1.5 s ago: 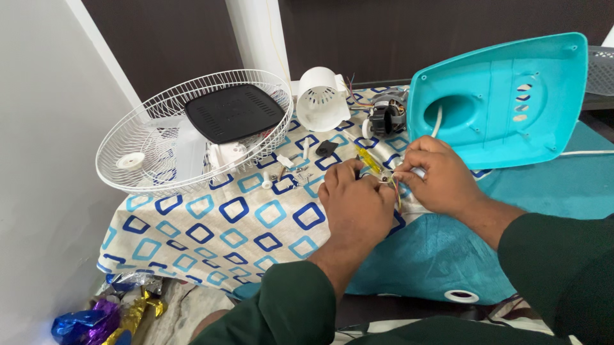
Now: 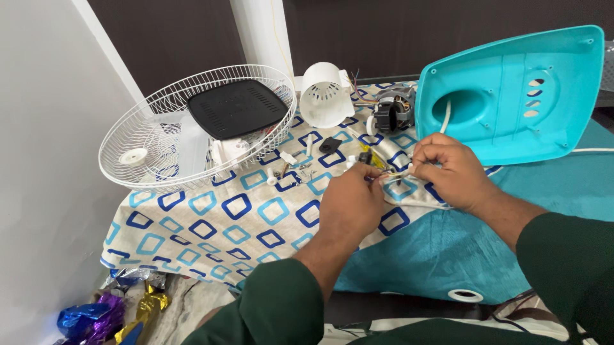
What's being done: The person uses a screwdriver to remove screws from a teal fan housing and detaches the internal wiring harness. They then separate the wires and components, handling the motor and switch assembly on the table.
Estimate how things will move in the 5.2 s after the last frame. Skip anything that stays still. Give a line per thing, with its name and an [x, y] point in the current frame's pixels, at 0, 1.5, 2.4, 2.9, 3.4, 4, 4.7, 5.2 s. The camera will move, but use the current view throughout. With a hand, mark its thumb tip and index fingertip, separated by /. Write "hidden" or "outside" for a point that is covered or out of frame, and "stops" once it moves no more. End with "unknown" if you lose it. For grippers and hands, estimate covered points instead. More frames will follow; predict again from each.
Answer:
black switch assembly with white buttons: [359, 160] [361, 169] [365, 174] [364, 171] stops
white wiring harness with capacitor and coloured wires: [399, 176] [400, 184] [409, 189] [412, 176] [410, 179] [407, 179] stops
left hand: [383, 179]/[378, 179] [355, 179]/[360, 181] [386, 202]/[391, 210] [407, 188]/[414, 194] [411, 188]/[410, 191] [400, 185]/[404, 195] [408, 188]/[403, 203] [397, 185]/[391, 192]
right hand: [414, 173]/[418, 172] [423, 164]/[431, 170] [421, 182]/[415, 197] [425, 177]/[421, 185] [416, 179]/[418, 173] [412, 183]/[414, 174] [408, 191]/[398, 177] [416, 182]/[406, 180]

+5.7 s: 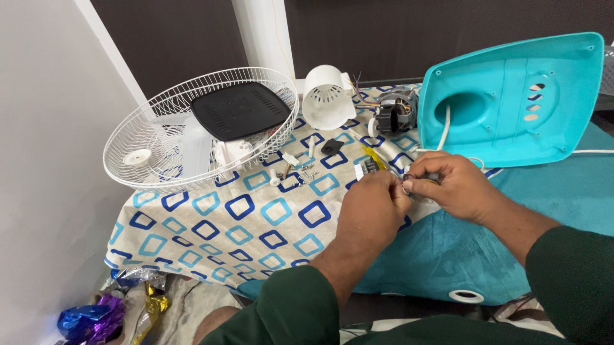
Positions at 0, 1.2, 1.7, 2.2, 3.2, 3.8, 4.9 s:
left hand: [399, 186]/[395, 187] [400, 192]/[401, 205] [396, 186]/[396, 198] [404, 195]/[397, 207] [401, 183]/[398, 183] [397, 189]/[404, 204] [407, 199]/[401, 207]

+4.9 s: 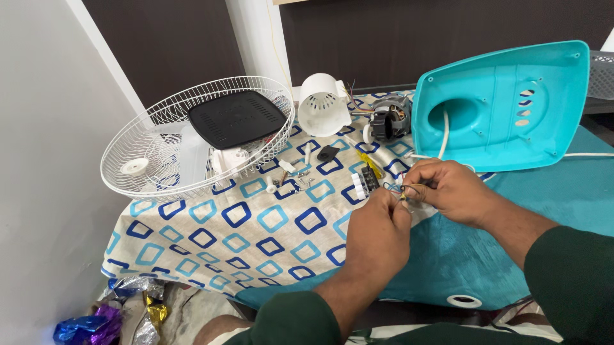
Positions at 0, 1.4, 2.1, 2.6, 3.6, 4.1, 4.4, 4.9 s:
black switch assembly with white buttons: [366, 182] [383, 195] [372, 187] [374, 187] hidden hidden hidden hidden
left hand: [403, 205]/[397, 212] [387, 170]/[387, 176] [396, 193]/[397, 182] [393, 189]/[393, 183] [386, 186]/[394, 180] [388, 195]/[394, 173] [388, 193]/[391, 167] [391, 187]/[385, 165]
right hand: [407, 194]/[405, 196] [415, 187]/[409, 178] [402, 170]/[399, 168] [400, 179]/[403, 177] [399, 183]/[402, 184] stops

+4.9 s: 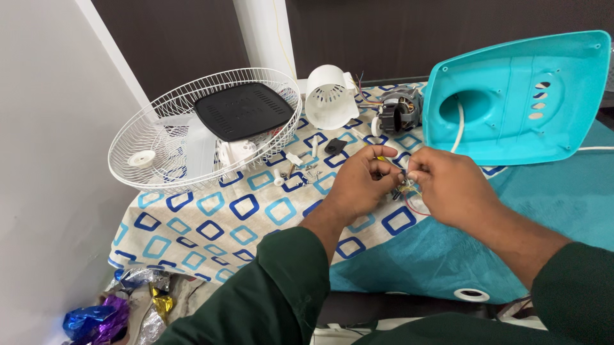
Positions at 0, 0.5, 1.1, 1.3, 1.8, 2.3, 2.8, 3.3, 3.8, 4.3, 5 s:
left hand: [402, 179]/[396, 157] [401, 182]/[397, 159] [398, 181]/[391, 160] [398, 183]/[388, 165] [400, 185]/[388, 167] [396, 178]/[387, 160] [394, 179]/[389, 157] [396, 184]/[393, 158] [390, 172]/[383, 157] [399, 169]/[398, 166] [393, 151]/[388, 155]
right hand: [410, 174]/[414, 175] [409, 175]/[413, 178] [409, 184]/[415, 183] [406, 188]/[406, 179] [400, 190]/[402, 182] [400, 188]/[406, 181] [407, 184]/[412, 180] [399, 187]/[402, 176] [395, 186]/[404, 183] [403, 177]/[411, 175] [402, 177]/[409, 175]

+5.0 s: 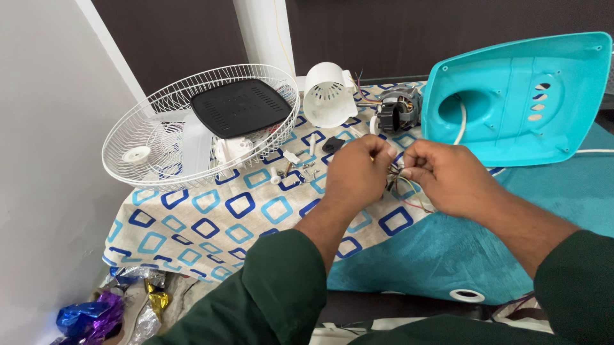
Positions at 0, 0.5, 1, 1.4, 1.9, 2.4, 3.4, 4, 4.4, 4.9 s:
black switch assembly with white buttons: [390, 180] [379, 181] [373, 176] [375, 174] [368, 182] [366, 168] [359, 157] [352, 159] stops
white wiring harness with capacitor and coloured wires: [403, 182] [406, 180] [404, 181] [409, 185] [405, 189] [406, 187] [395, 186] [417, 185] [423, 184] [418, 181]
left hand: [393, 148]/[388, 152] [372, 158]/[369, 150] [356, 157]/[340, 144] [377, 194]/[363, 172] [384, 202]/[377, 173] [354, 188]/[359, 172] [358, 174]/[353, 162] [351, 177]/[346, 170] [421, 210]/[397, 185] [388, 182]/[385, 185]
right hand: [402, 174]/[409, 173] [410, 176]/[408, 168] [414, 181]/[414, 173] [414, 183]/[419, 184] [402, 196]/[402, 185] [407, 196]/[413, 188] [387, 189]/[393, 187] [461, 163]/[465, 155] [451, 180]/[456, 176] [468, 169]/[460, 172]

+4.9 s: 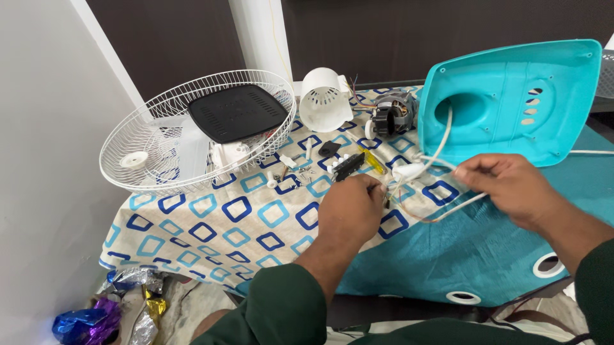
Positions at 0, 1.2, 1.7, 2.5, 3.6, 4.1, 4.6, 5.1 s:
white wiring harness with capacitor and coloured wires: [413, 187] [414, 186] [403, 196] [408, 191] [410, 191] [412, 202] [419, 202] [415, 205]
left hand: [382, 188]/[380, 191] [407, 190]/[415, 224] [384, 191]/[398, 201] [322, 161]/[334, 168] [300, 164]/[311, 173] [312, 161]/[328, 166] [345, 171]/[364, 171] [372, 171]/[369, 169]
right hand: [461, 175]/[453, 178] [415, 180]/[388, 195] [408, 187]/[402, 196] [444, 147]/[452, 153] [466, 160]/[468, 148] [469, 177]/[474, 164] [458, 161]/[440, 155] [427, 183]/[408, 181]

